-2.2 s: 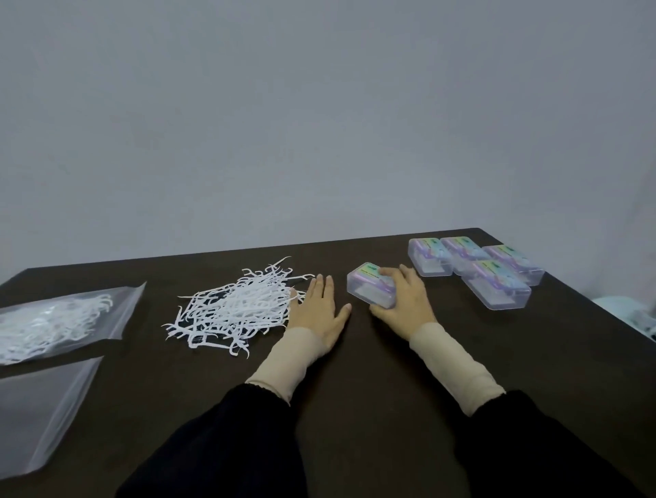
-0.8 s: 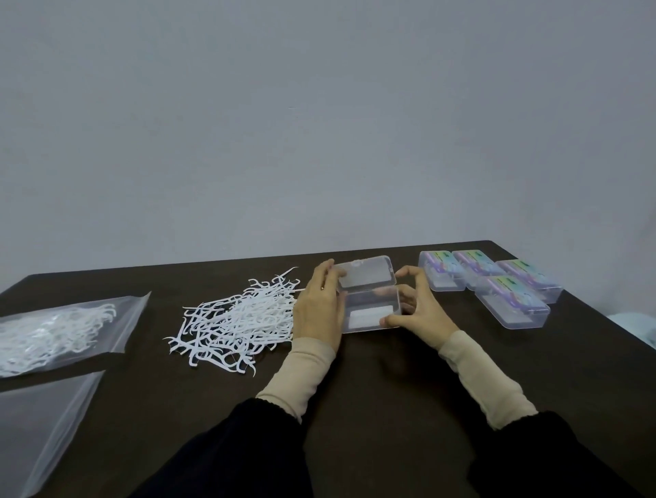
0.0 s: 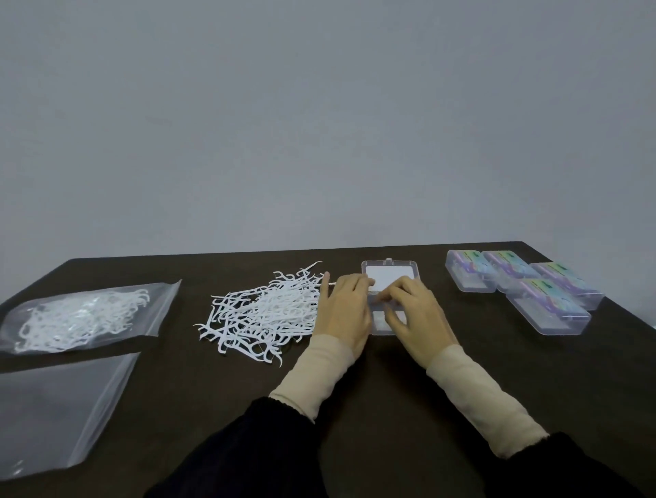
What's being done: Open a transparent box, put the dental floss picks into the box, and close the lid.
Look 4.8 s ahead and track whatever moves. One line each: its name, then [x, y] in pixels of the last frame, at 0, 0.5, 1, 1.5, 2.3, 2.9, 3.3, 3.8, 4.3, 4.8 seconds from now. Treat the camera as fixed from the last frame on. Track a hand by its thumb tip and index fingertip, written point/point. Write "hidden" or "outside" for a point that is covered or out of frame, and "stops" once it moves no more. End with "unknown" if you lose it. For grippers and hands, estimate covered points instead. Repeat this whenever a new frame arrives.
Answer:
small bunch of white floss picks: hidden hidden [274, 307] [316, 284] [382, 303] [407, 313] [407, 313] [407, 313] [407, 313] hidden
small bunch of white floss picks: hidden hidden hidden [238, 314] [300, 282] [425, 259] [425, 278] [412, 270] [405, 263] [417, 310]
white floss pick: hidden hidden hidden hidden hidden hidden hidden [415, 263] [428, 258] [435, 262]
left hand: [362, 289]/[370, 277] [249, 290]/[267, 289] [249, 301]/[259, 290] [272, 313]/[269, 294] [299, 280]/[300, 274] [398, 262]/[398, 257] [397, 282]/[396, 277] [395, 278]/[395, 275] [388, 275]/[389, 271] [391, 285]/[397, 281]
right hand: [381, 303]/[374, 297] [285, 316]/[275, 285] [285, 294]/[277, 293] [319, 283]/[318, 276] [398, 308]/[391, 298] [418, 280]/[415, 270] [412, 283]/[415, 265] [417, 264]/[420, 259] [433, 253]/[431, 239] [432, 261]/[433, 258]

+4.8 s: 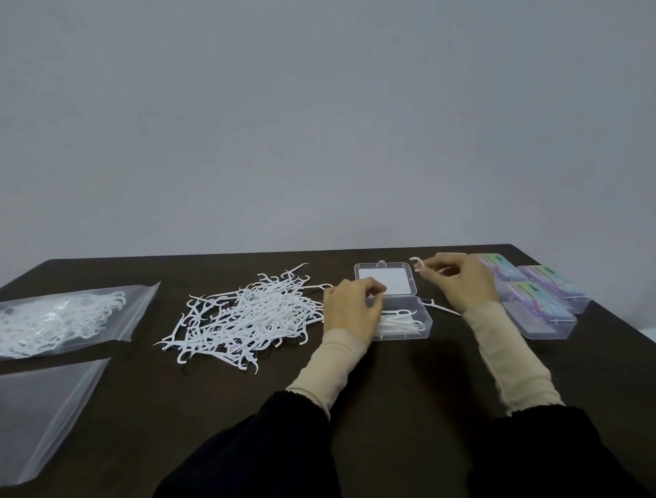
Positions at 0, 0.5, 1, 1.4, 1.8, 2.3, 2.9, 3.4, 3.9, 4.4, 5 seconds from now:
white floss pick: [422, 265] [429, 303] [417, 277] [375, 316] hidden hidden hidden hidden hidden hidden hidden
small bunch of white floss picks: hidden hidden hidden hidden hidden hidden [233, 328] [227, 306] [220, 268] [324, 263] [387, 293]
tangled bunch of white floss picks: hidden hidden hidden hidden hidden hidden [272, 316] [284, 295] [296, 256] [388, 256] [414, 256]
left hand: [377, 288]/[384, 283] [355, 296]/[373, 284] [310, 287]/[330, 281] [298, 314]/[299, 297] [289, 333]/[297, 291] [245, 348]/[243, 309] [236, 342]/[239, 321] [230, 309]/[227, 297] [235, 274]/[229, 266] [336, 266]/[335, 260] [391, 297]/[386, 287]
right hand: [419, 263]/[420, 261] [438, 298]/[442, 295] [432, 277]/[432, 274] [377, 310]/[374, 307] [371, 304]/[373, 302] [295, 319]/[271, 302] [270, 308]/[267, 299] [279, 296]/[283, 285] [297, 275]/[305, 264] [388, 267]/[389, 255] [411, 265]/[416, 255]

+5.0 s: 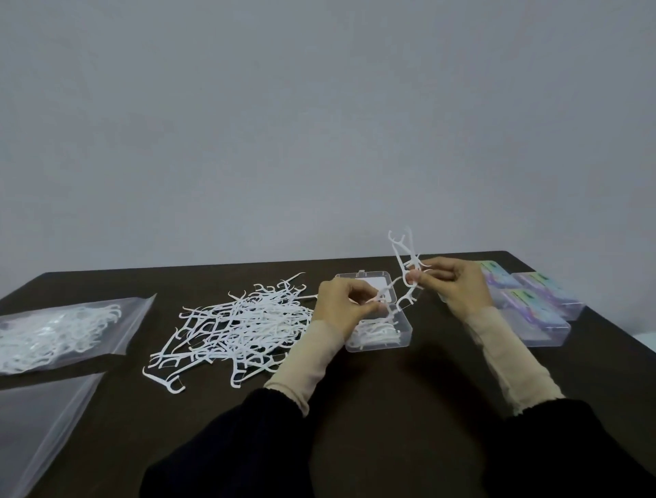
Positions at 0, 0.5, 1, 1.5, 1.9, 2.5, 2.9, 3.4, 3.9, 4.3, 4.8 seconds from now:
small bunch of white floss picks: [381, 303] [377, 328] [377, 328] hidden hidden hidden hidden hidden hidden hidden hidden
tangled bunch of white floss picks: [408, 265] [406, 267] [382, 278] [363, 318] [366, 314] [362, 320] [358, 326] hidden hidden hidden hidden
left hand: [386, 306]/[380, 296] [378, 326]/[372, 293] [356, 325]/[361, 313] [329, 319]/[341, 295] [331, 305]/[352, 292] [337, 320]/[354, 301] [334, 323]/[352, 302] [333, 323]/[352, 304] [291, 300]/[308, 293] [231, 316]/[234, 313] [252, 352]/[243, 323]
right hand: [405, 274]/[410, 264] [405, 272]/[410, 262] [385, 289]/[388, 277] [370, 320]/[360, 297] [370, 306]/[370, 281] [369, 313]/[361, 304] [366, 322]/[360, 317] [367, 318]/[357, 317] [334, 320]/[319, 318] [291, 308]/[283, 289] [282, 305]/[279, 298]

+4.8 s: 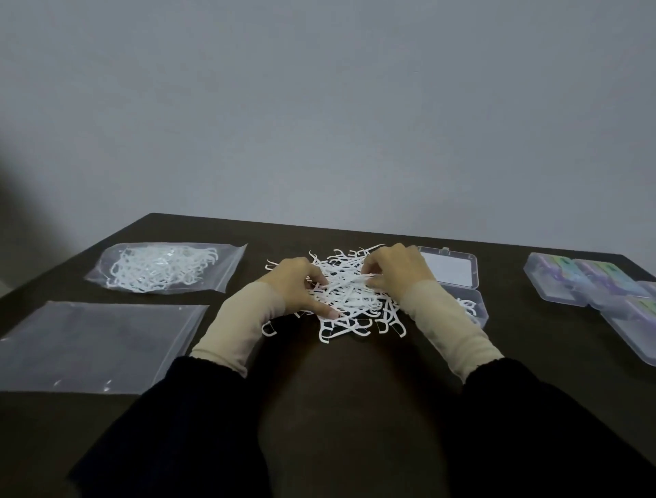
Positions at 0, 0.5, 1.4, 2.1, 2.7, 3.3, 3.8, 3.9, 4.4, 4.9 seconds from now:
tangled bunch of white floss picks: hidden [324, 280] [361, 252] [435, 240] [435, 248] stops
small bunch of white floss picks: [361, 276] [368, 267] [454, 268] [471, 280] [444, 301] [444, 301] hidden hidden hidden hidden
left hand: [337, 313]/[327, 284] [327, 285]/[323, 279] [355, 262]/[347, 252] [426, 255]/[420, 251] [427, 262]/[421, 256] [426, 262]/[418, 257] stops
right hand: [367, 274]/[363, 267] [370, 272]/[369, 260] [449, 275]/[450, 259] [469, 286]/[468, 271] [443, 304]/[436, 267] [452, 290]/[446, 278] [443, 282]/[438, 277] [445, 279]/[444, 276] [437, 293]/[438, 292] [411, 312]/[420, 309]

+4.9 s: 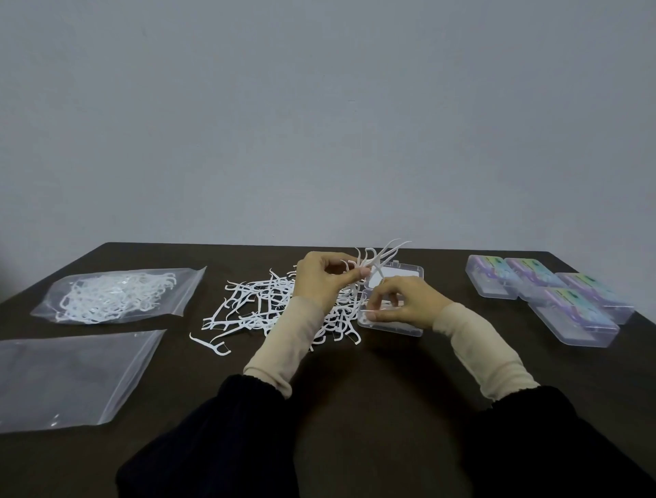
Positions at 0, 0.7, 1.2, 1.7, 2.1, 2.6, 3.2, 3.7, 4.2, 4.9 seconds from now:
transparent hinged plastic box: [394, 300] [394, 300] [394, 300] [394, 300] [394, 300] [394, 300] [394, 300] [408, 299] stops
tangled bunch of white floss picks: [376, 259] [373, 260] [391, 304] [395, 314] [395, 314] hidden hidden hidden hidden hidden
left hand: [371, 272]/[360, 266] [368, 271]/[358, 267] [380, 298]/[383, 289] [411, 301]/[397, 275] [353, 302]/[365, 292] [384, 309]/[381, 305] [384, 299]/[381, 305] [389, 305]/[387, 298] [294, 302]/[300, 296] [293, 332]/[299, 321]
right hand: [362, 317]/[369, 314] [393, 284]/[393, 281] [406, 297]/[399, 292] [407, 295]/[403, 293] [389, 306]/[388, 303] [403, 309]/[405, 305] [408, 312]/[410, 309] [413, 307]/[410, 305] [347, 309]/[357, 305] [338, 308]/[341, 308]

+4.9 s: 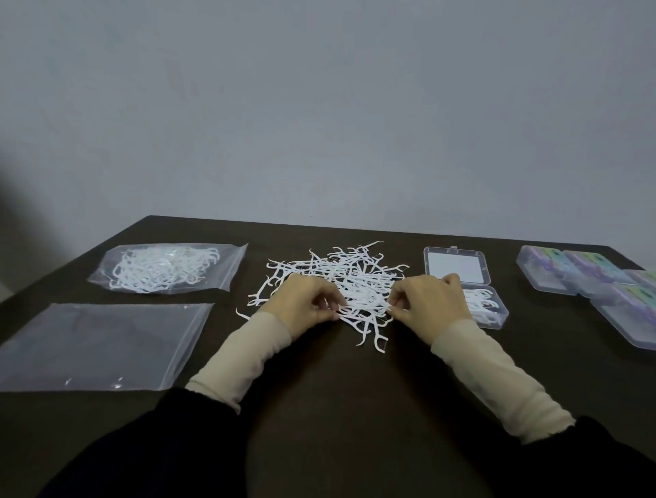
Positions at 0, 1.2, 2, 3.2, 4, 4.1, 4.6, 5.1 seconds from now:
small bunch of white floss picks: [383, 307] [449, 278] [479, 299] hidden hidden hidden hidden hidden
small bunch of white floss picks: [345, 307] [364, 285] [487, 257] [466, 294] [462, 291] [461, 291] [461, 295] [454, 298]
left hand: [338, 314]/[345, 303] [359, 284]/[358, 276] [477, 267]/[472, 257] [441, 294]/[445, 283] [446, 289]/[444, 282] [445, 286]/[444, 280] [438, 289]/[438, 282] [418, 279]/[428, 275]
right hand: [386, 293]/[387, 293] [451, 278]/[451, 272] [503, 271]/[499, 270] [492, 294]/[490, 280] [481, 286]/[480, 273] [476, 283]/[477, 274] [491, 286]/[484, 287] [461, 281]/[448, 282]

